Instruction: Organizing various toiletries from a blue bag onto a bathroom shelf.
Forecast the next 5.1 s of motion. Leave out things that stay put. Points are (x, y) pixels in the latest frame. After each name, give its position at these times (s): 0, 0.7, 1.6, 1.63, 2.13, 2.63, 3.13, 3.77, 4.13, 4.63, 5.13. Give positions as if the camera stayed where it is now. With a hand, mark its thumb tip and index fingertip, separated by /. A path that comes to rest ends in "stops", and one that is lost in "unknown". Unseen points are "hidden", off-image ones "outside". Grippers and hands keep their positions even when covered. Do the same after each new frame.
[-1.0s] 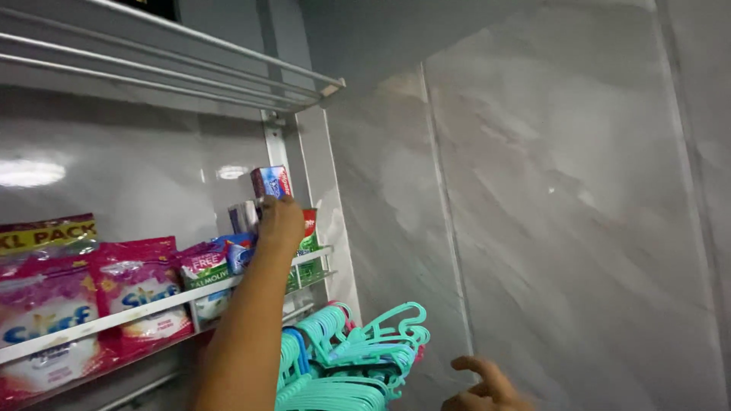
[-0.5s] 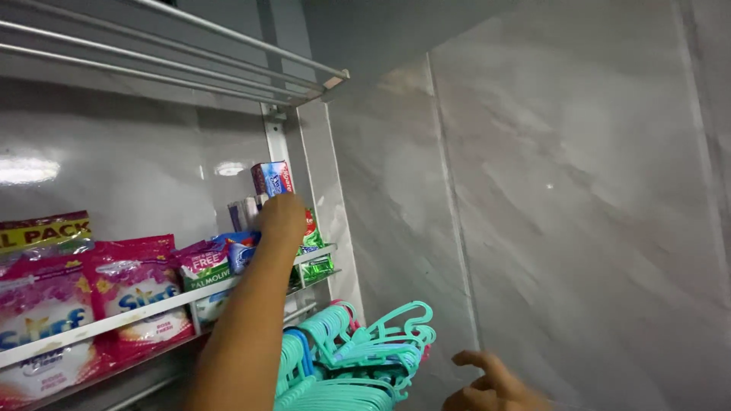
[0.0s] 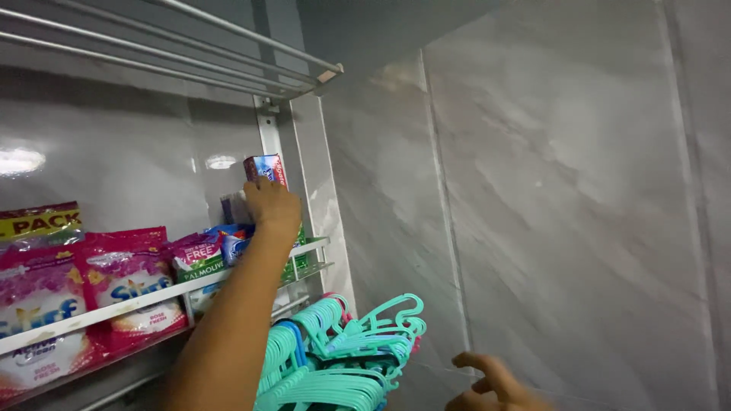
white and green conditioner sachet: hidden hidden hidden hidden hidden hidden outside outside (414, 327) (313, 251) (273, 193)
red sachet: hidden hidden hidden hidden outside outside outside outside (273, 376) (250, 194) (243, 218)
left hand: (289, 207)/(282, 199) (295, 215)/(279, 197) (326, 231)/(313, 213) (328, 229)/(317, 212) outside outside outside outside (281, 387)/(272, 382) (243, 202)/(253, 172) (226, 189)/(233, 185)
right hand: (461, 406)/(448, 397) (481, 406)/(474, 375) outside outside outside outside outside outside (430, 305)/(434, 301) (314, 228)/(319, 227) (286, 189)/(285, 187)

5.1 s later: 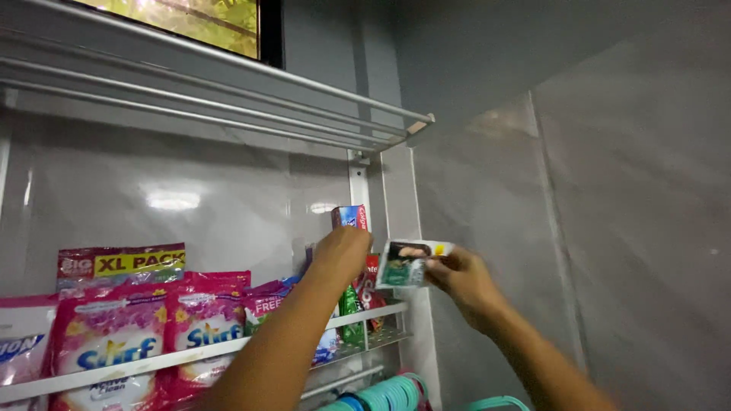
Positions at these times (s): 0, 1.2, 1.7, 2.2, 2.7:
white and green conditioner sachet: (411, 264) (373, 307) (380, 295) (385, 307) (371, 308)
green and red Colgate sachet: (352, 311) hidden (354, 296) (361, 296) (349, 290)
left hand: (356, 254)/(363, 249) (376, 270)/(371, 245) (374, 265)/(363, 259) (363, 257)/(365, 255) (299, 275)/(300, 271)
right hand: (430, 260)/(425, 256) (373, 290)/(389, 298) (386, 276)/(393, 279) (395, 282)/(397, 296) (377, 291)/(385, 278)

